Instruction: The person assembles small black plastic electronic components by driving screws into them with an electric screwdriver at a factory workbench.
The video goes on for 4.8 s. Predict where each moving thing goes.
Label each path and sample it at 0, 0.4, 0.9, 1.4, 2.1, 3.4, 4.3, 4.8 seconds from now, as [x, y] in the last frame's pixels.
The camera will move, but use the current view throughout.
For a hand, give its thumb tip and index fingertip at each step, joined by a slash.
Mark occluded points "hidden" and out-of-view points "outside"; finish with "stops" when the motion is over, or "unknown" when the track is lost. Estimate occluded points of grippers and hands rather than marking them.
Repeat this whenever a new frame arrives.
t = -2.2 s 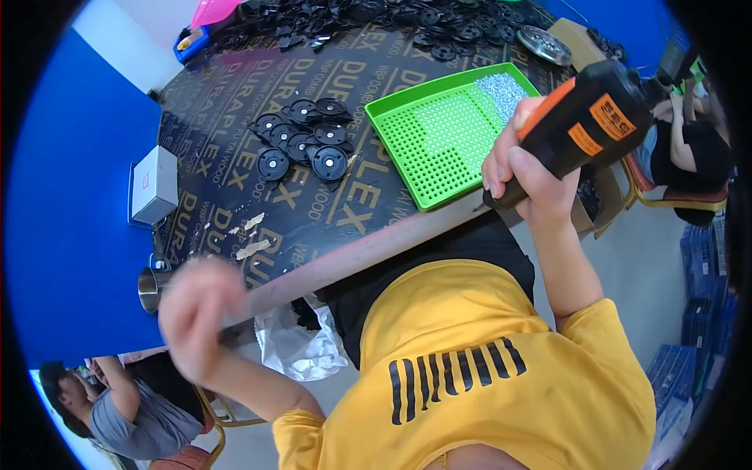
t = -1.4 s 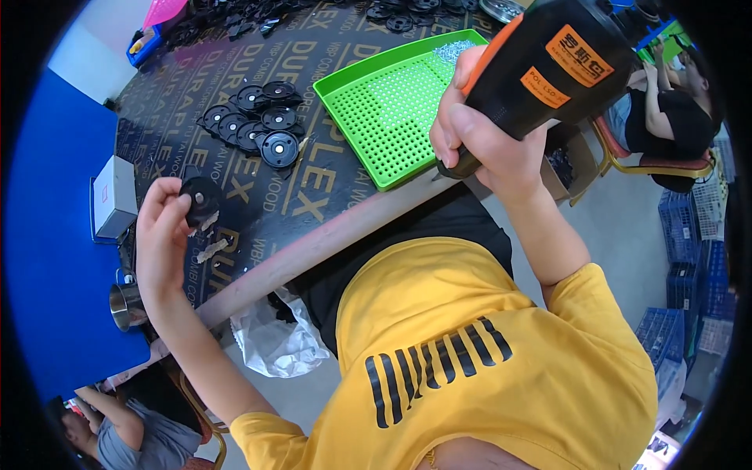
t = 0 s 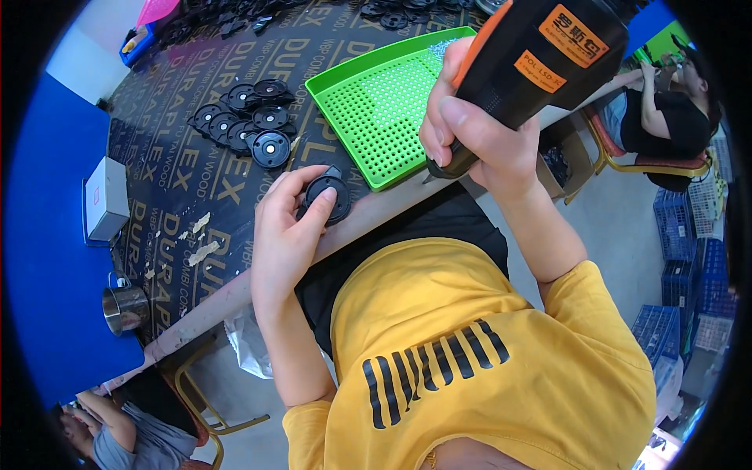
black and orange electric screwdriver: [525, 68] [528, 39] [396, 18] [385, 16] [441, 3] [364, 62] [422, 2] [403, 12]
round black plastic component: [327, 199] [329, 199] [337, 205] [342, 201] [352, 196] [351, 201] stops
left hand: [331, 190]/[328, 173] [332, 193]/[326, 174] [339, 202]/[338, 177] [346, 201]/[341, 179] [350, 198]/[347, 176] [350, 201]/[345, 184] [340, 197]/[342, 175] [341, 200]/[343, 178]
right hand: [444, 107]/[436, 65] [549, 15]/outside outside outside outside [300, 143]/[260, 118] outside outside

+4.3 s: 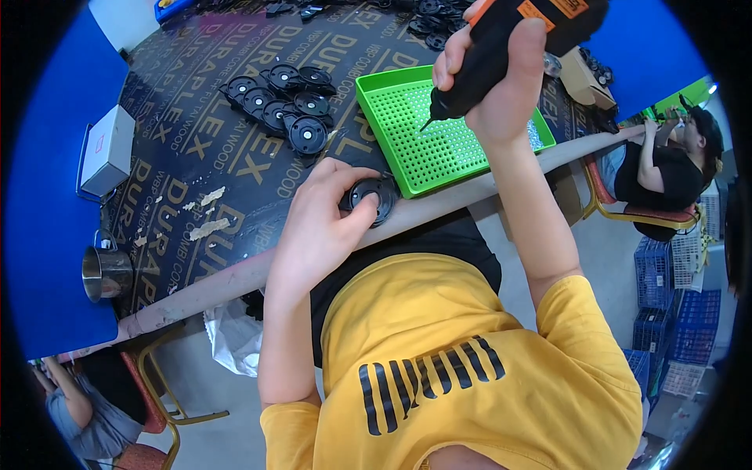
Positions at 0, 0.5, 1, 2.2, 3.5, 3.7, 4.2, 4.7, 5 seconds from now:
black and orange electric screwdriver: [505, 41] [486, 44] [541, 71] [536, 114] [495, 41] [495, 45] [501, 44] [544, 113] [537, 114]
left hand: [368, 198]/[370, 177] [369, 201]/[371, 180] [368, 202]/[370, 180] [371, 202]/[375, 182] [374, 184]/[363, 171] [375, 185]/[366, 172] [378, 185]/[374, 170] stops
right hand: [547, 19]/[480, 9] [528, 15]/[467, 8] [647, 69]/[498, 19] [521, 141]/[422, 104] [463, 19]/[464, 15] [462, 24]/[454, 20] [469, 19]/[464, 16] [461, 115]/[452, 88] [433, 131]/[431, 92]

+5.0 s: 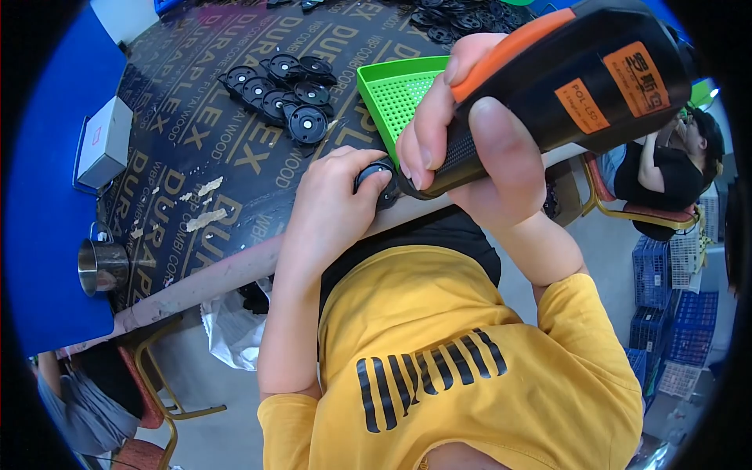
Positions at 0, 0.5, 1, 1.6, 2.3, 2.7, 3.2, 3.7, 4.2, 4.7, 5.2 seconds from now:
black and orange electric screwdriver: [546, 103] [560, 132] [555, 138] [546, 139] [574, 121] [556, 115] [554, 117] [601, 78] [490, 18] [476, 20] [561, 59]
round black plastic component: [240, 80] [240, 80] [240, 80] [240, 80] [240, 80] [240, 80] [239, 81] [289, 166] [377, 182] [381, 188] [379, 188]
left hand: [382, 174]/[380, 159] [382, 173]/[380, 157] [385, 175]/[380, 159] [383, 172]/[380, 157] [252, 311]/[237, 300] [197, 140]/[209, 151] [238, 71]/[230, 84] [282, 163]/[288, 139] [375, 175]/[369, 163] [377, 184]/[372, 160] [382, 189]/[375, 162]
right hand: [441, 116]/[439, 78] [436, 154]/[437, 98] [483, 155]/[455, 89] [482, 137]/[449, 86] [502, 148]/[527, 87] [490, 136]/[510, 96] [487, 141]/[503, 103] [556, 72]/[563, 33] [437, 25]/[453, 10] [433, 25]/[444, 12] [485, 58]/[484, 42]

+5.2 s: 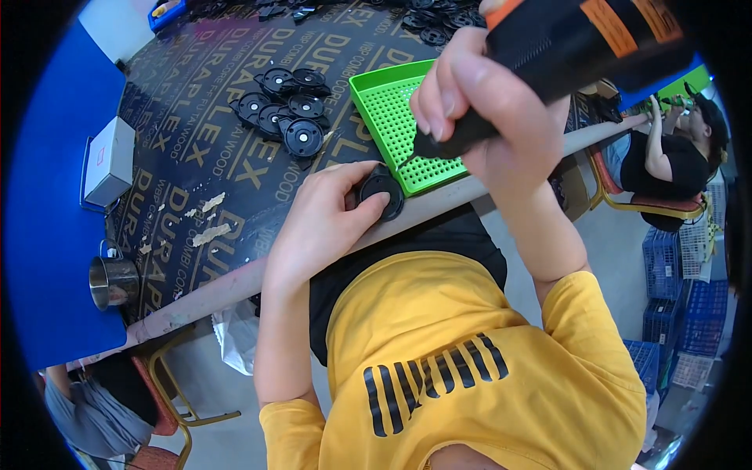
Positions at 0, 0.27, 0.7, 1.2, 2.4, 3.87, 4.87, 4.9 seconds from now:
black and orange electric screwdriver: [552, 59] [546, 78] [544, 91] [544, 102] [492, 33] [559, 155] [530, 45] [521, 42]
left hand: [383, 197]/[376, 170] [383, 197]/[377, 181] [384, 196]/[378, 181] [381, 196]/[378, 181] [381, 197]/[373, 182] [381, 194]/[374, 186] [381, 201]/[380, 183] [382, 204]/[381, 186]
right hand: [473, 64]/[470, 47] [427, 107]/[439, 115] [414, 124]/[432, 113] [397, 138]/[427, 70] [438, 42]/[450, 30] [428, 162]/[454, 90] [614, 46]/[511, 1] [610, 61]/[516, 7]

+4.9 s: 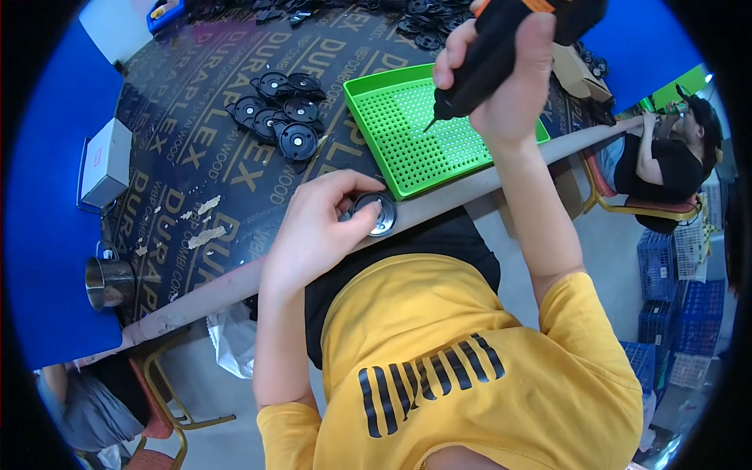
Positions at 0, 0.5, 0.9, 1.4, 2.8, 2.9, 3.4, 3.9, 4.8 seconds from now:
black and orange electric screwdriver: [505, 45] [468, 42] [460, 39] [492, 80] [482, 89] [552, 100] [560, 120] stops
round black plastic component: [374, 214] [364, 208] [365, 211] [368, 209] [366, 210] [359, 221] hidden hidden hidden
left hand: [371, 207]/[371, 190] [372, 212]/[358, 189] [375, 214]/[370, 184] [372, 215]/[371, 187] [372, 211]/[368, 190] [365, 227]/[361, 196] [251, 339]/[246, 334] unknown
right hand: [594, 60]/[500, 11] [537, 36]/[458, 13] [484, 0]/[430, 7] [553, 45]/[385, 57] [571, 125]/[375, 58] [664, 147]/[495, 9] [499, 128]/[513, 90] [496, 138]/[501, 94] [496, 142]/[500, 98]

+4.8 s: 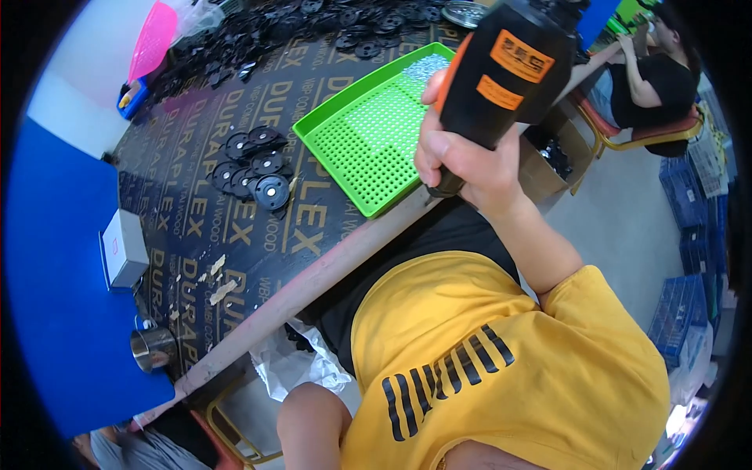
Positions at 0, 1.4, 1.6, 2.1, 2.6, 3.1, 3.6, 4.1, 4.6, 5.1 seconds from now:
black and orange electric screwdriver: [493, 88] [438, 45] [391, 56] [378, 59] [426, 79] [382, 170] [353, 196] [350, 187] [422, 38] [396, 36]
round black plastic component: [227, 176] [332, 226] [353, 229] [355, 233] [360, 228] [360, 228] [356, 229] [357, 228] [360, 224] [359, 222]
left hand: outside [329, 221]/[325, 204] [350, 230]/[347, 212] [356, 235]/[348, 211] [359, 235]/[354, 205] [361, 238]/[356, 206] [358, 238]/[357, 207] [359, 236]/[358, 210] [359, 232]/[353, 205] [356, 229]/[346, 205]
right hand: [430, 141]/[423, 93] outside/[400, 11] [369, 18]/[358, 29] [344, 37]/[343, 45] [563, 54]/[366, 17] [463, 203]/[305, 140] [373, 262]/[284, 179] [378, 236]/[289, 170] [439, 18]/[375, 22] [386, 15]/[362, 23]

